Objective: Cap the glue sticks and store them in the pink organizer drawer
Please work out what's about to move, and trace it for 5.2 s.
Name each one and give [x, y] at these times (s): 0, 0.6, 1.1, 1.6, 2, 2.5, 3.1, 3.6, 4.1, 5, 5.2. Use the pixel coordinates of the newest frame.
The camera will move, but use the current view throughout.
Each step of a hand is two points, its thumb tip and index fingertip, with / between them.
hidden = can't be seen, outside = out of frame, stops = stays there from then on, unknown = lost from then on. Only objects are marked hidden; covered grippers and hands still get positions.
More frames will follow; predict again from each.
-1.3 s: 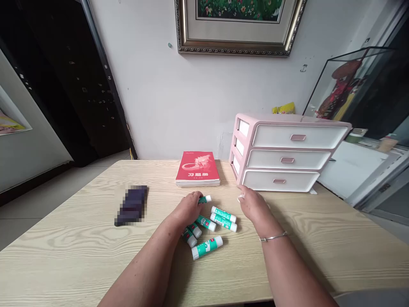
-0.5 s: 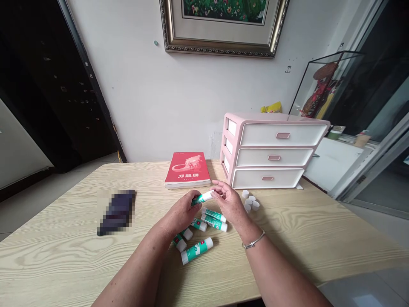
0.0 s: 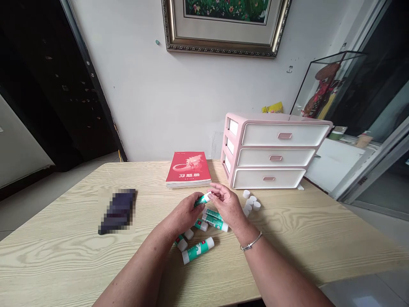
green and white glue stick: [201, 200] [199, 199] [184, 196] [179, 196] [177, 196] [182, 194] [183, 191] stops
white glue stick cap: [208, 196] [205, 195] [188, 188] [180, 189] [179, 188] [187, 190] [190, 189] stops
white glue stick cap: [246, 194] [246, 194] [246, 194] [246, 194] [246, 194] [246, 194] [246, 194] [246, 192] [241, 192] [232, 191] [221, 192]
left hand: [205, 204]/[207, 200] [208, 194]/[204, 205] [187, 186]/[187, 199] [178, 184]/[182, 200] [176, 183]/[180, 198] [182, 199]/[184, 195] [179, 194]/[182, 188] [206, 213]/[213, 204] [212, 217]/[215, 215] [208, 213]/[210, 214] [209, 213]/[210, 214]
right hand: [209, 194]/[208, 184] [217, 188]/[213, 180] [234, 180]/[228, 179] [229, 182]/[223, 184] [229, 182]/[223, 183] [246, 178]/[241, 178] [251, 184]/[249, 183] [245, 193]/[245, 191] [244, 197]/[239, 193] [230, 193]/[228, 188] [221, 194]/[219, 190]

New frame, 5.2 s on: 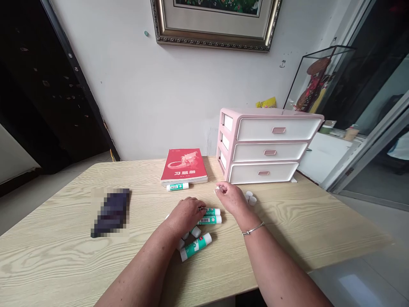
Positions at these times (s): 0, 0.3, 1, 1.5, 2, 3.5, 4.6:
green and white glue stick: [210, 211] [209, 210] [202, 195] [202, 196] [194, 200] [179, 196] [182, 190]
white glue stick cap: [217, 188] [214, 189] [212, 188] [209, 190] [198, 192] [187, 192] [190, 189]
left hand: [206, 209]/[207, 211] [207, 215]/[207, 211] [200, 201]/[200, 199] [203, 200]/[205, 197] [195, 193]/[198, 202] [178, 202]/[181, 193] [175, 193]/[178, 192]
right hand: [217, 190]/[215, 186] [214, 191]/[213, 187] [214, 184]/[211, 181] [210, 186]/[206, 181] [208, 188]/[204, 182] [212, 185]/[207, 188] [247, 174]/[243, 175]

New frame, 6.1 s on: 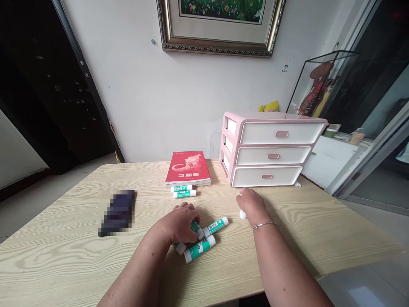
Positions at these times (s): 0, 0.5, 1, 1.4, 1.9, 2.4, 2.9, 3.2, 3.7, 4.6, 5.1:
green and white glue stick: [196, 228] [194, 224] [190, 220] [195, 203] [198, 201] [197, 200] [176, 197] [181, 198] [207, 199] [205, 186] [205, 186]
green and white glue stick: [178, 232] [178, 232] [178, 232] [178, 232] [178, 232] [178, 232] [178, 232] [178, 232] [178, 232] [178, 232] [183, 222]
white glue stick cap: hidden [233, 195] [209, 208] [209, 196] [205, 196] [203, 197] [177, 190] [182, 189] [214, 194] [214, 185] [214, 185]
left hand: [193, 238]/[199, 228] [186, 229]/[194, 223] [185, 226]/[191, 218] [198, 208]/[198, 204] [197, 209]/[200, 205] [204, 200]/[199, 207] [176, 184]/[178, 200] [182, 184]/[187, 198] [204, 199]/[206, 197] [187, 220]/[191, 208] [180, 230]/[188, 219]
right hand: [242, 196]/[240, 194] [233, 197]/[230, 192] [208, 209]/[205, 204] [208, 197]/[206, 189] [207, 197]/[202, 188] [208, 194]/[206, 182] [213, 190]/[209, 190] [212, 191]/[208, 191] [208, 192]/[208, 193] [233, 186]/[229, 182] [241, 206]/[236, 202]

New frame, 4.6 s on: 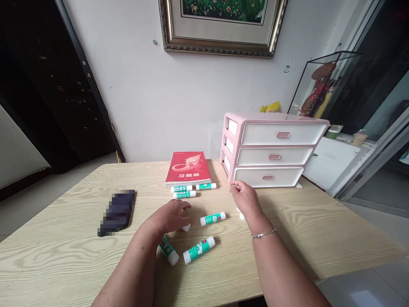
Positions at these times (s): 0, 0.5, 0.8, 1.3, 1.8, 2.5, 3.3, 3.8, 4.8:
green and white glue stick: [183, 225] [183, 223] [184, 216] [198, 203] [198, 204] [185, 204] [194, 201] [208, 199] [204, 191]
white glue stick cap: hidden [238, 204] [222, 196] [208, 197] [204, 200] [201, 198] [198, 196] [218, 195] [212, 190]
left hand: [186, 221]/[191, 209] [179, 231]/[187, 220] [186, 221]/[188, 217] [203, 205]/[202, 207] [207, 208]/[209, 202] [187, 189]/[184, 212] [196, 190]/[196, 206] [192, 187]/[194, 199] [187, 204]/[180, 211]
right hand: [233, 187]/[230, 183] [241, 207]/[236, 203] [220, 197]/[217, 193] [207, 199]/[204, 190] [203, 201]/[199, 191] [214, 190]/[207, 190] [202, 200]/[200, 192] [214, 190]/[214, 191] [241, 188]/[240, 190]

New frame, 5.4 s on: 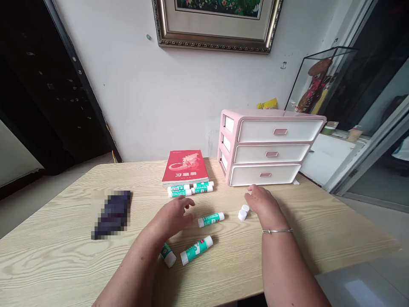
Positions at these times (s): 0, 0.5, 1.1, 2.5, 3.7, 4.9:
green and white glue stick: [211, 219] [211, 218] [198, 214] [197, 204] [176, 199] [181, 198]
white glue stick cap: hidden hidden [220, 203] [203, 198] hidden [192, 196]
left hand: [195, 215]/[196, 207] [202, 224]/[205, 223] [200, 219]/[199, 215] [200, 208]/[200, 208] [180, 188]/[177, 205] [176, 199]/[174, 194]
right hand: [251, 195]/[249, 191] [245, 200]/[241, 194] [221, 205]/[213, 195] [203, 200]/[200, 190] [229, 179]/[225, 179] [238, 207]/[236, 202]

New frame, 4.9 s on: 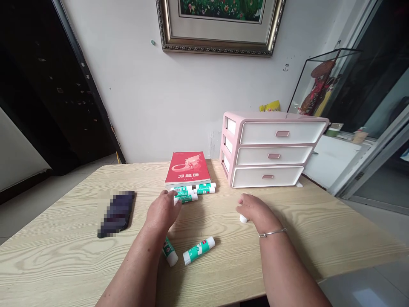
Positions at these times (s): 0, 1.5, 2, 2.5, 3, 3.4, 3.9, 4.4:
green and white glue stick: [169, 251] [183, 205] [190, 198] [195, 199] [192, 214] [187, 209] [183, 206] [199, 212]
white glue stick cap: hidden [215, 200] [210, 196] [207, 196] [200, 203] [194, 200] [185, 196] [207, 205]
left hand: [178, 200]/[176, 195] [177, 194]/[178, 197] [185, 192]/[183, 192] [194, 198]/[193, 196] [199, 202]/[200, 214] [195, 191]/[188, 216] [185, 192]/[184, 212] [201, 203]/[206, 211]
right hand: [240, 209]/[238, 204] [213, 199]/[211, 198] [209, 198]/[208, 189] [207, 199]/[204, 188] [201, 204]/[198, 189] [211, 195]/[209, 187] [212, 195]/[210, 192] [204, 204]/[205, 201]

